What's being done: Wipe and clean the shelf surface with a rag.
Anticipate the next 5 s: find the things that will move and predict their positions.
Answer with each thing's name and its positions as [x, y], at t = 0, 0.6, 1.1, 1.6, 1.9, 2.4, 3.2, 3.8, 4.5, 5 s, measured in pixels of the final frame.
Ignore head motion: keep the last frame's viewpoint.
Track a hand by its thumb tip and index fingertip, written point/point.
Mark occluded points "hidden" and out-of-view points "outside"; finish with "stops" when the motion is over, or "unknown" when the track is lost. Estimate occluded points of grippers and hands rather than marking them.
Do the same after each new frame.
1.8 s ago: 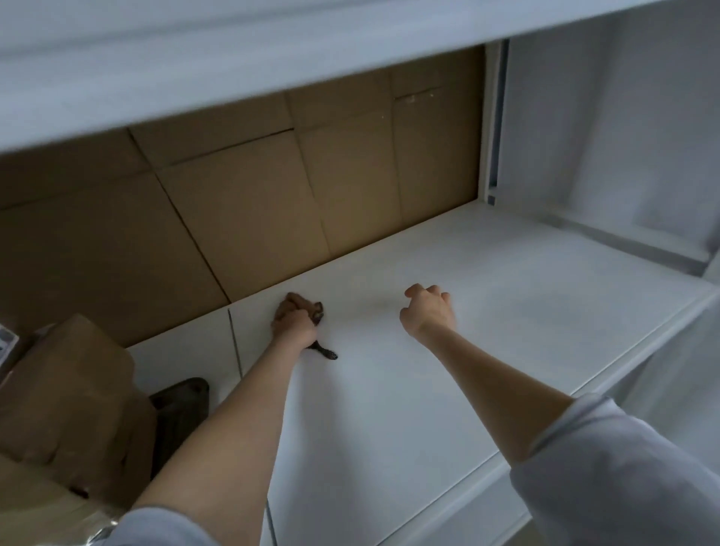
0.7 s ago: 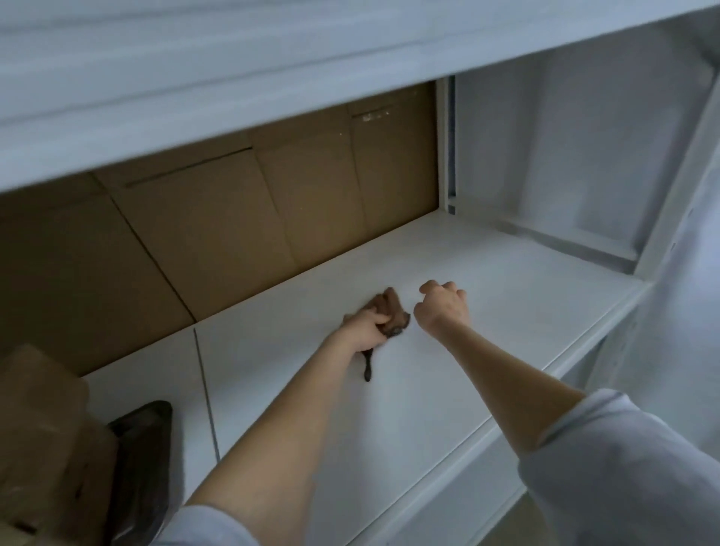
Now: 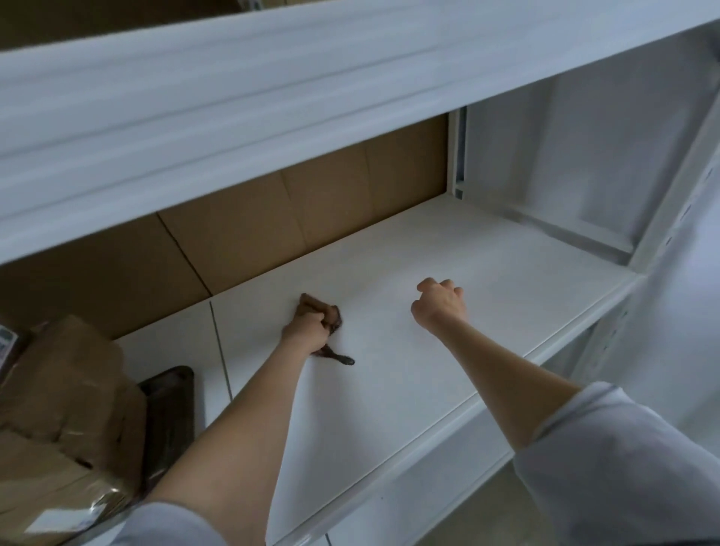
brown rag: [322, 316] [339, 337] [295, 362] [417, 408] [332, 375] [268, 313] [296, 285] [493, 306] [412, 318] [431, 262]
left hand: [326, 326]/[323, 315] [326, 342]/[327, 343] [293, 384]/[298, 382] [413, 438]/[414, 428] [309, 384]/[309, 381] [295, 312]/[286, 300] [317, 279]/[304, 278] [483, 324]/[503, 317] [430, 338]/[423, 321] [446, 266]/[438, 262]
right hand: [428, 300]/[426, 283] [411, 313]/[409, 295] [415, 340]/[410, 321] [437, 351]/[431, 328] [418, 332]/[411, 311] [434, 297]/[433, 275] [486, 291]/[484, 284] [532, 281]/[531, 265] [550, 327]/[542, 311] [569, 276]/[566, 270]

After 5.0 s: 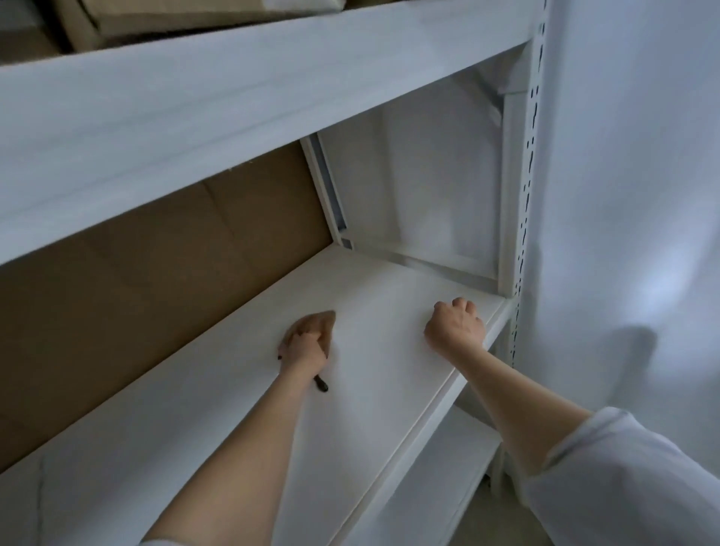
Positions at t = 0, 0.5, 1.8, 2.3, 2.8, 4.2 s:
brown rag: [311, 332] [380, 305] [435, 333] [355, 475] outside outside
left hand: [325, 334]/[321, 328] [380, 323]/[376, 309] [416, 347]/[429, 337] [332, 516]/[361, 493] outside outside
right hand: [443, 320]/[443, 311] [438, 288]/[444, 286] [465, 324]/[438, 309] [360, 465]/[368, 451] outside outside

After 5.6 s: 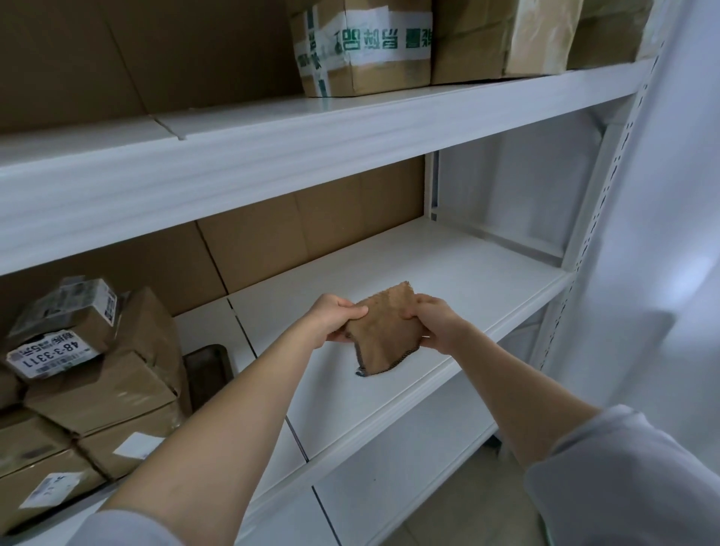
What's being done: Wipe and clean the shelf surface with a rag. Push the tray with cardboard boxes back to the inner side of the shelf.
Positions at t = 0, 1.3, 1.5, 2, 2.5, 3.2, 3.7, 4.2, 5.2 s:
brown rag: [385, 329] [382, 326] [372, 336] [342, 329] [291, 348] [250, 358] [277, 352] [305, 337] [268, 345]
metal tray with stacked cardboard boxes: [79, 400] [79, 400] [79, 400] [79, 400] [79, 400] [75, 402] [79, 404] [161, 355] [188, 340]
left hand: [368, 310]/[365, 317] [365, 295]/[371, 312] [369, 307]/[371, 313] [340, 309]/[333, 325] [276, 342]/[280, 346] [235, 379]/[233, 388] [234, 395]/[240, 378] [292, 356]/[290, 346] [79, 448]/[90, 449]
right hand: [403, 318]/[396, 305] [379, 293]/[379, 309] [373, 300]/[373, 316] [346, 325]/[337, 324] [294, 352]/[292, 345] [250, 361]/[255, 353] [280, 356]/[281, 347] [306, 339]/[309, 330] [274, 344]/[271, 340]

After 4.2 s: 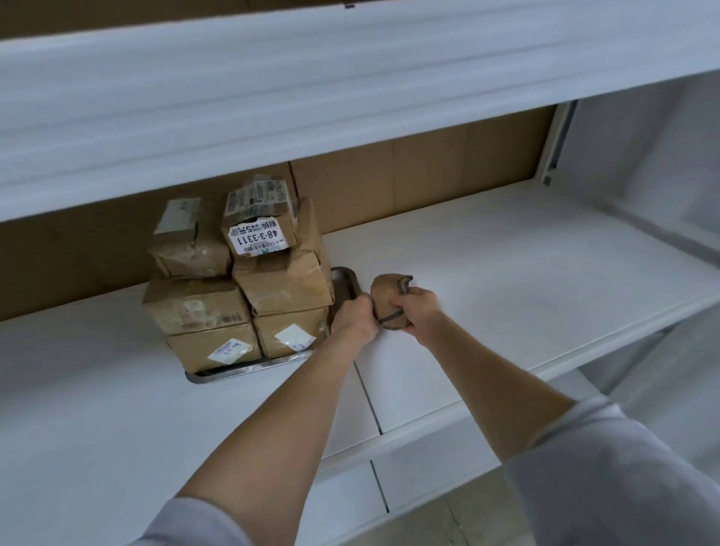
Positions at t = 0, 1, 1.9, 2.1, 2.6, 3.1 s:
brown rag: [389, 301] [351, 303] [348, 309] [372, 299] [401, 288] [402, 293]
metal tray with stacked cardboard boxes: [243, 287] [255, 284] [251, 284] [277, 274] [318, 260] [320, 260]
left hand: [373, 317]/[370, 307] [175, 366]/[184, 369] [163, 325]/[192, 325] [190, 311]/[224, 318] [228, 291]/[255, 300] [236, 295]/[262, 306]
right hand: [392, 304]/[394, 294] [358, 304]/[354, 298] [366, 320]/[365, 321] [390, 315]/[387, 318] [413, 305]/[407, 306] [414, 304]/[412, 308]

